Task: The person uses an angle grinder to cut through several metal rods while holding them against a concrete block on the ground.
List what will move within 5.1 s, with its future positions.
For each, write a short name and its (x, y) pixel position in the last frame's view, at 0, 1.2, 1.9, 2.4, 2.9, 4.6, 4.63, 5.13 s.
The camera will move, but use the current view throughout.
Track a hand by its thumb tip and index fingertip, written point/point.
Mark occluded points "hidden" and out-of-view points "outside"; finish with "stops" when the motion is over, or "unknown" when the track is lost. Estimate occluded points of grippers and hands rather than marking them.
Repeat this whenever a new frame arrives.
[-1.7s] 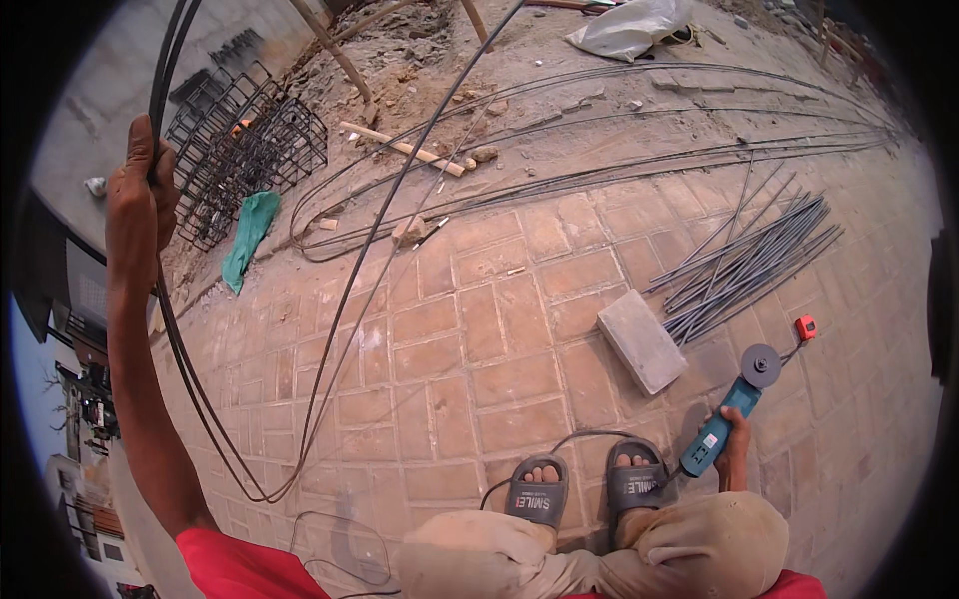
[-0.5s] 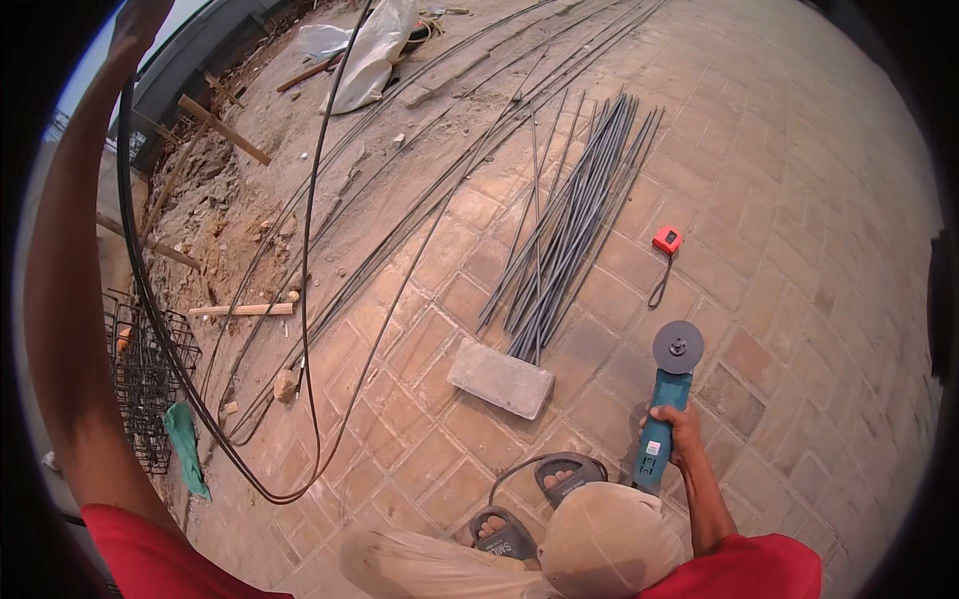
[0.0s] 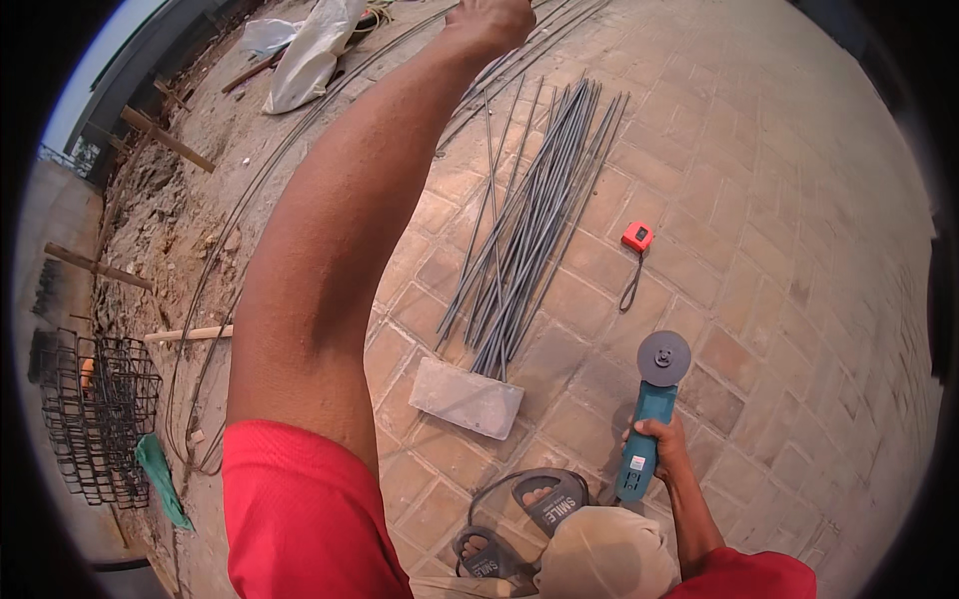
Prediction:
teal angle grinder: (650, 416) (705, 471) (705, 492) (722, 469) (704, 424) (709, 457) (709, 457) (715, 465)
pair of long bent steel rods: hidden (556, 42) (583, 184) (371, 419) (355, 416) (407, 474) stops
left hand: outside (526, 52)/(501, 66) (579, 181)/(562, 181) (388, 343)/(371, 317) (360, 415)/(350, 413) (420, 460)/(409, 458) stops
right hand: (640, 428)/(639, 416) (697, 473)/(693, 464) (701, 491)/(701, 484) (717, 464)/(709, 458) (702, 419)/(694, 413) (700, 457)/(692, 449) (701, 457)/(694, 450) (708, 464)/(700, 458)

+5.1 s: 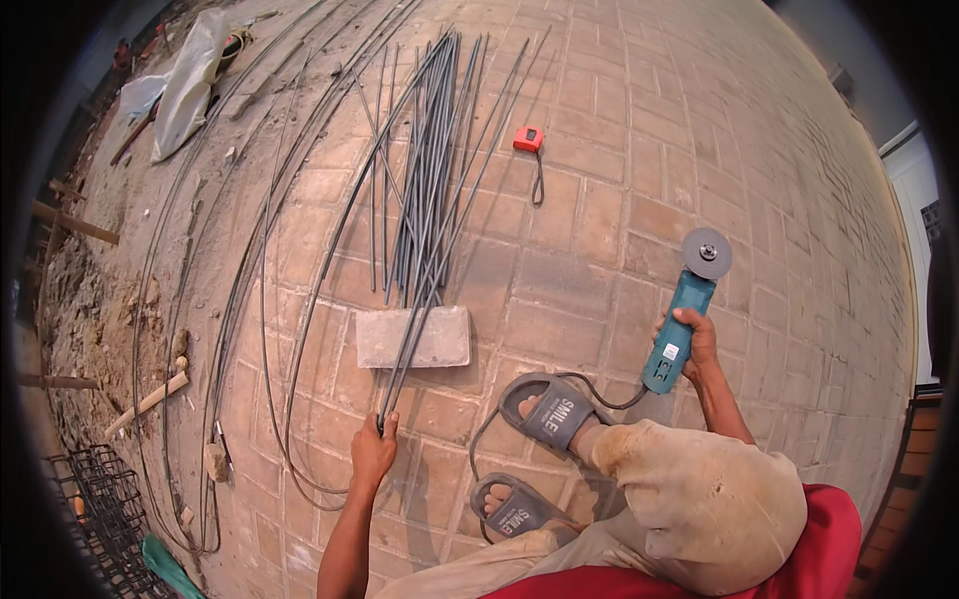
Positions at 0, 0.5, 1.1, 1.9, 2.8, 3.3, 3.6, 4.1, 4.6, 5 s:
teal angle grinder: (685, 311) (682, 313) (677, 311) (681, 304) (668, 322) (683, 327) (687, 329) (688, 328) (679, 320) (678, 321)
pair of long bent steel rods: (381, 425) (379, 420) (372, 419) (375, 395) stops
short straight steel rod: hidden hidden hidden hidden (385, 188) (448, 183) (458, 181) (453, 190) (455, 192) (430, 181)
left hand: (392, 416)/(383, 427) (391, 416)/(378, 426) (386, 416)/(377, 429) (376, 330)/(360, 338) (386, 199)/(384, 218) (436, 203)/(430, 217) (448, 190)/(443, 202) (454, 204)/(433, 201) (456, 203)/(441, 202) (430, 194)/(424, 197)
right hand: (678, 311)/(667, 312) (675, 311)/(664, 311) (670, 311)/(661, 312) (672, 303)/(663, 305) (661, 323)/(656, 323) (675, 327)/(671, 328) (680, 330)/(675, 330) (682, 328)/(675, 329) (671, 321)/(664, 322) (672, 323)/(663, 324)

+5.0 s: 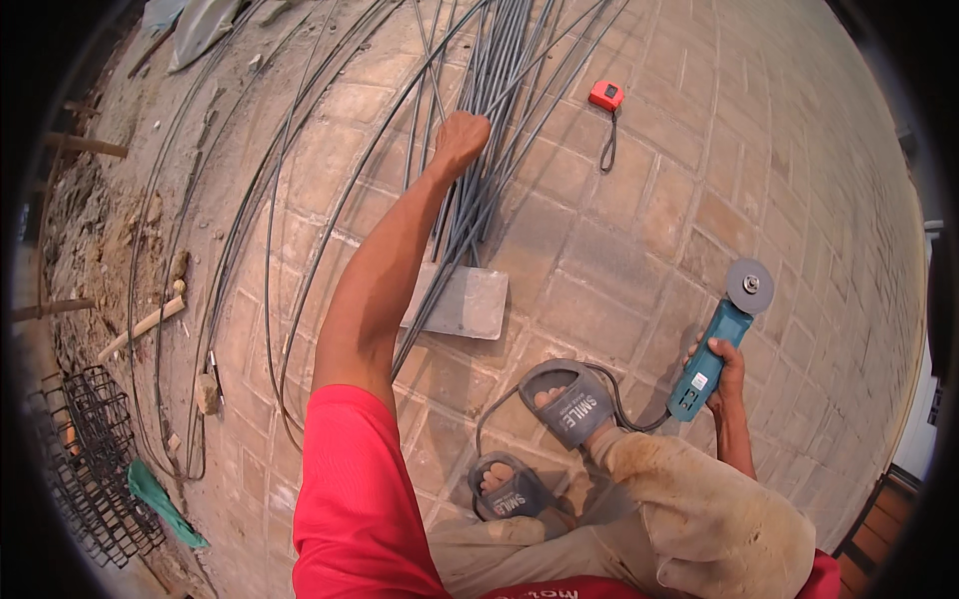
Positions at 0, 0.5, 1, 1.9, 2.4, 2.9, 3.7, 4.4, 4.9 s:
teal angle grinder: (719, 340) (719, 314) (588, 239) (549, 234) (544, 229) (550, 227) (542, 224) (544, 228) (532, 224)
pair of long bent steel rods: (399, 364) (399, 364) (365, 390) (359, 398) (357, 398) (354, 402) (351, 413) stops
short straight steel rod: (482, 117) (402, 88) stops
left hand: (479, 131)/(471, 132) (379, 178)/(348, 156) (406, 353)/(400, 359) stops
right hand: (714, 341)/(702, 337) (709, 321)/(705, 308) (591, 273)/(589, 219) (553, 265)/(555, 213) (549, 260)/(549, 202) (556, 257)/(556, 205) (550, 260)/(552, 208) (552, 262)/(551, 208) (542, 252)/(541, 207)

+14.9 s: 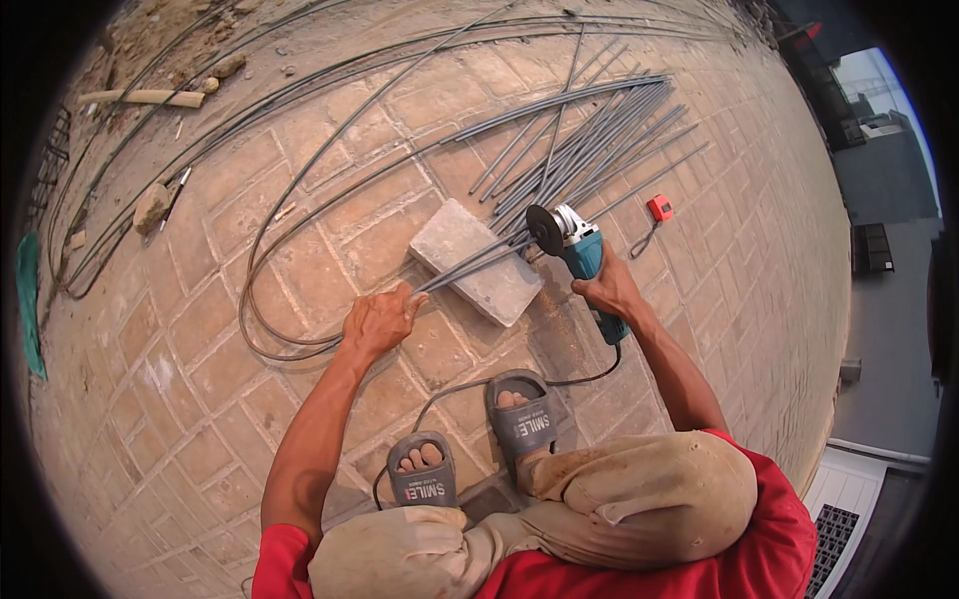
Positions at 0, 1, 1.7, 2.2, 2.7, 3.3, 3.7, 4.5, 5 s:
teal angle grinder: (584, 259) (606, 265) (649, 340) (637, 345) (635, 342) (630, 366) stops
pair of long bent steel rods: (415, 294) (413, 296) (271, 312) (200, 432) (190, 392) (252, 316) (274, 298) (234, 367) (252, 389)
left hand: (422, 298)/(402, 299) (426, 300)/(405, 302) (385, 247)/(355, 252) (164, 296)/(149, 327) (184, 285)/(142, 265) (291, 306)/(249, 258) (286, 297)/(276, 289) (229, 340)/(226, 345) (251, 383)/(248, 387)
right hand: (577, 283)/(594, 243) (602, 281)/(610, 259) (641, 348)/(638, 337) (631, 352)/(625, 344) (628, 348)/(623, 340) (627, 372)/(606, 360) (622, 371)/(603, 364) (631, 374)/(609, 367) (631, 374)/(609, 368)

